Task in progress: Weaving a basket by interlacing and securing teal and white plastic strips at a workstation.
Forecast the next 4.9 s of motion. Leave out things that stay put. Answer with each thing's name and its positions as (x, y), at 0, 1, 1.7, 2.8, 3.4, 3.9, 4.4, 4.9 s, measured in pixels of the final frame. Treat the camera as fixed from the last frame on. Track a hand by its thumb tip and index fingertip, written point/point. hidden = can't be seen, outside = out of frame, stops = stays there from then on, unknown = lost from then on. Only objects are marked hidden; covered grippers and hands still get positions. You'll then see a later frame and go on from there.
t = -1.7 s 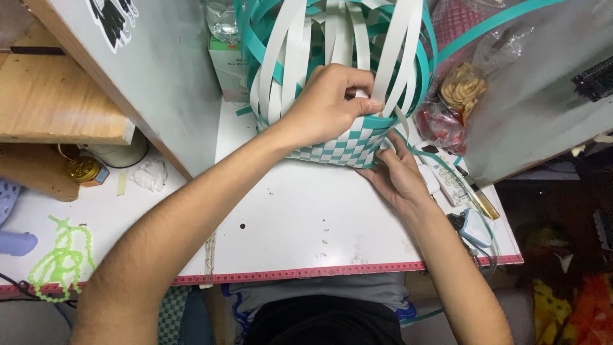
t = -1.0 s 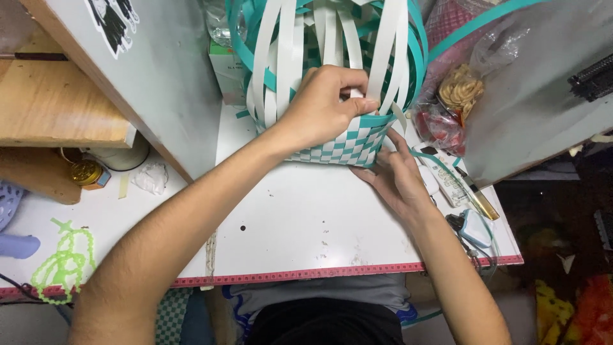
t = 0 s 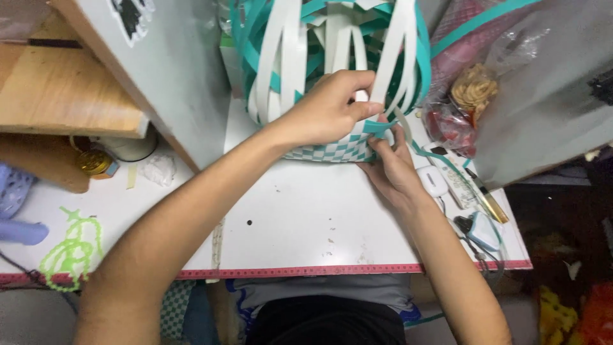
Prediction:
teal and white woven basket: (331, 88) (330, 74) (337, 80) (293, 79) (319, 82) (317, 86) stops
left hand: (380, 108)/(379, 112) (362, 102)/(340, 104) (366, 104)/(348, 111) (355, 105)/(343, 105) (373, 105)/(368, 101) (375, 110)/(374, 101) (371, 105)/(368, 100) (367, 105)/(364, 101)
right hand: (369, 138)/(381, 117) (354, 131)/(369, 103) (364, 146)/(369, 104) (346, 144)/(352, 113) (373, 135)/(371, 115) (360, 135)/(370, 113) (361, 141)/(372, 115) (359, 147)/(369, 119)

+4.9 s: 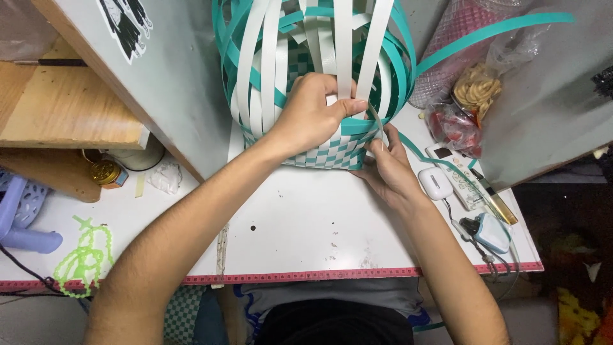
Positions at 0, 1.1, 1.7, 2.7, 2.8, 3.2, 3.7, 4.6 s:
left hand: (368, 103)/(365, 99) (378, 101)/(368, 108) (362, 100)/(360, 103) (379, 101)/(364, 111) (383, 98)/(368, 109) (376, 102)/(353, 120) (371, 100)/(326, 119) (378, 113)/(377, 112)
right hand: (362, 146)/(372, 118) (365, 130)/(373, 110) (359, 139)/(373, 111) (367, 132)/(376, 109) (379, 124)/(385, 99) (369, 112)/(386, 85) (370, 115)/(413, 76) (386, 132)/(388, 129)

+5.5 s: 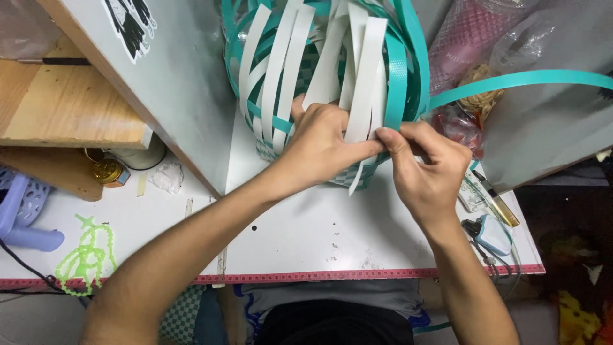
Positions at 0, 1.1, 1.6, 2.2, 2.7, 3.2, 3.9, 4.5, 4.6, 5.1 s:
teal and white woven basket: (328, 101) (332, 103) (346, 106) (355, 118) (374, 116) (377, 120) (372, 120) (366, 118) stops
left hand: (387, 147)/(359, 154) (374, 146)/(356, 159) (387, 152)/(366, 156) (392, 197)/(350, 173) (397, 169)/(342, 173) (392, 174)/(347, 179) (386, 163)/(353, 166) (381, 170)/(352, 184) (383, 171)/(357, 180) (396, 183)/(377, 169)
right hand: (386, 127)/(387, 140) (401, 140)/(444, 95) (441, 129)/(427, 161) (414, 153)/(411, 183) (391, 184)/(400, 172) (386, 180)/(394, 177) (384, 178)/(383, 175) (400, 185)/(421, 194) (400, 192)/(399, 186) (409, 169)/(397, 173)

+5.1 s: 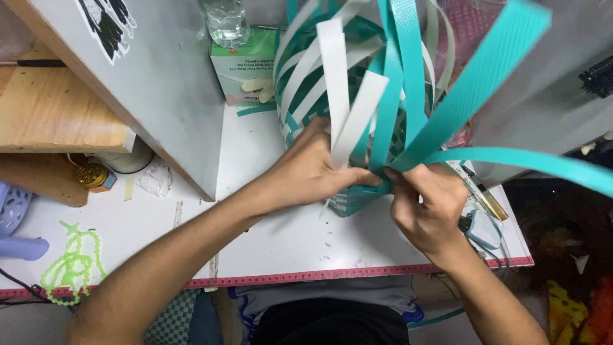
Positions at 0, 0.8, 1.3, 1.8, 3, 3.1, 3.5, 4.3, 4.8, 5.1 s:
teal and white woven basket: (354, 117) (358, 121) (367, 123) (367, 127) (363, 124) (364, 125) (368, 124) (371, 125) stops
left hand: (386, 181)/(367, 168) (384, 184)/(377, 173) (378, 185)/(349, 184) (388, 207)/(382, 159) (375, 163)/(384, 126) (378, 159)/(388, 125) (383, 159)/(381, 133) (408, 161)/(404, 122) (396, 162)/(402, 140) (394, 159)/(400, 134)
right hand: (399, 166)/(387, 171) (389, 180)/(402, 173) (416, 185)/(390, 186) (412, 171)/(391, 170) (424, 188)/(425, 173) (430, 178)/(408, 175) (425, 158)/(404, 158) (399, 173)/(410, 165) (425, 162)/(430, 134) (414, 174)/(430, 165)

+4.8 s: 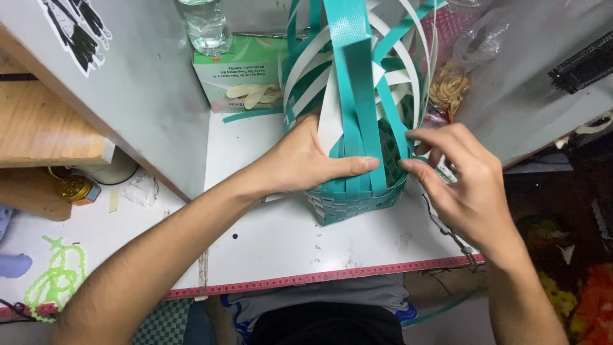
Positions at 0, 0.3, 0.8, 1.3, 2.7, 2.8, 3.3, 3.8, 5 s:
left hand: (375, 164)/(381, 141) (374, 161)/(380, 136) (372, 146)/(369, 121) (377, 151)/(377, 118) (374, 148)/(376, 130) (370, 151)/(337, 128) (362, 152)/(366, 127) (366, 165)/(366, 138) (355, 152)/(360, 132)
right hand: (406, 162)/(408, 134) (396, 174)/(410, 165) (393, 167)/(404, 188) (389, 153)/(391, 163) (386, 199)/(392, 166) (382, 190)/(394, 164) (389, 186)/(401, 158) (387, 186)/(388, 155) (380, 182)/(385, 139)

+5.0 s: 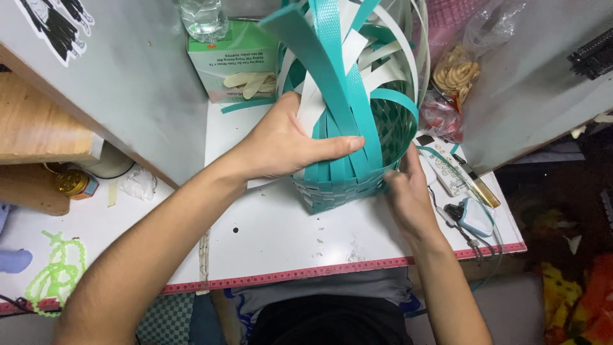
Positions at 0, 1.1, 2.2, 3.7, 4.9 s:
teal and white woven basket: (351, 121) (338, 125) (333, 124) (330, 117) (306, 100)
left hand: (361, 141)/(366, 119) (334, 166)/(344, 126) (324, 163)/(329, 128) (330, 155)/(333, 119) (325, 164)/(324, 194)
right hand: (385, 172)/(391, 127) (388, 155)/(382, 119) (374, 159)/(382, 127) (365, 183)/(368, 173) (368, 184)/(362, 197)

